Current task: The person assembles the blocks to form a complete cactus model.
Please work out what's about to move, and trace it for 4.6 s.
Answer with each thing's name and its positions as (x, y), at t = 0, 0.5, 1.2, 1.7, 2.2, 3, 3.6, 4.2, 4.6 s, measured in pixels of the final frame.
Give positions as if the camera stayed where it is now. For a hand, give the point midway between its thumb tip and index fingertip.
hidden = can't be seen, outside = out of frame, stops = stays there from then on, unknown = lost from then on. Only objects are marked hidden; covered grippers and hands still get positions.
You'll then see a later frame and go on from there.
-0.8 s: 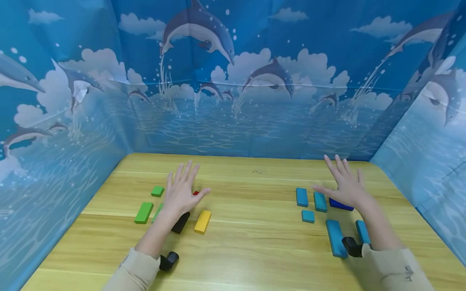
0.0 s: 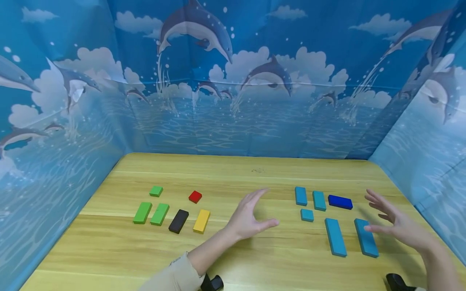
long light blue block: (336, 237) (336, 237) (336, 237) (337, 237) (337, 238) (319, 242) (270, 248) (256, 258) (256, 260)
left hand: (282, 204) (318, 228) (343, 233) (345, 236) (346, 237) (326, 240) (278, 246) (265, 257) (265, 260)
right hand: (373, 206) (379, 222) (376, 231) (374, 233) stops

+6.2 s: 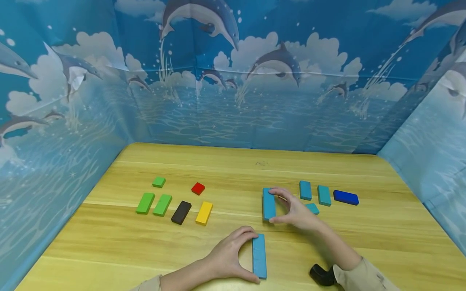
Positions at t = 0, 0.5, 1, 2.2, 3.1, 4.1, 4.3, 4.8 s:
long light blue block: (269, 205) (259, 213) (258, 213) (258, 216) stops
left hand: (267, 256) (267, 257) (267, 257) (264, 238) (267, 234) stops
right hand: (276, 205) (265, 213) (265, 214) (266, 212) (265, 215) (319, 201) (321, 206) (321, 209)

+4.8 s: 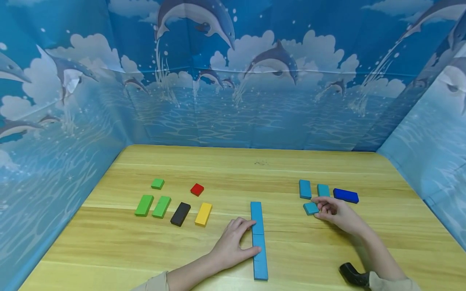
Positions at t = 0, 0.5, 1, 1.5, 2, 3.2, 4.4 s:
small light blue square block: (311, 209) (300, 200) (269, 189) (258, 192) (256, 195) stops
right hand: (320, 208) (310, 201) (278, 190) (267, 194) (266, 194) (266, 195) (349, 183)

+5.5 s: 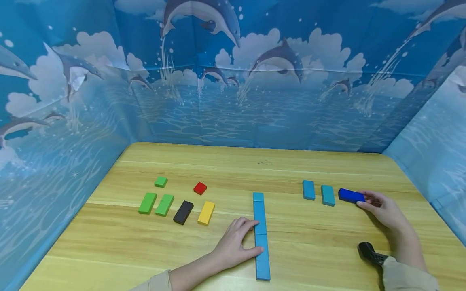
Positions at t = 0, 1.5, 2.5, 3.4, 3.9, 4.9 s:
dark blue block: (351, 196) (278, 213) stops
medium teal block: (328, 195) (328, 195) (328, 195) (328, 195) (328, 195) (311, 187)
right hand: (365, 197) (290, 213) (289, 216) (344, 186) (340, 194) (322, 189)

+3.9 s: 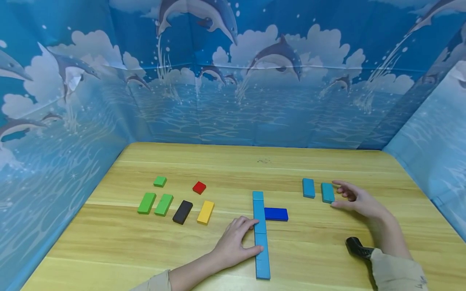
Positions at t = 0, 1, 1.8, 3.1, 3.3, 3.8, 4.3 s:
medium teal block: (328, 192) (310, 186) (285, 195) (282, 198) stops
right hand: (340, 192) (321, 187) (294, 195) (292, 195) (292, 195) (292, 195) (313, 180)

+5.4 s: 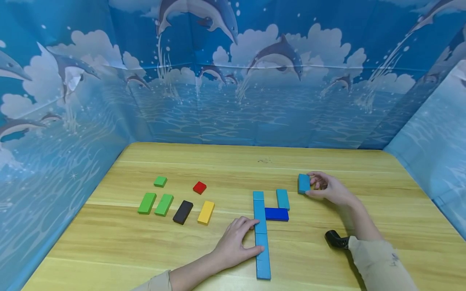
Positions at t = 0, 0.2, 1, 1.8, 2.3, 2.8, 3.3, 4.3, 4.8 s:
medium light blue block: (304, 184) (296, 180) (280, 179) stops
right hand: (313, 182) (306, 179) (290, 177) (290, 178) (290, 177) (289, 184) (289, 191) stops

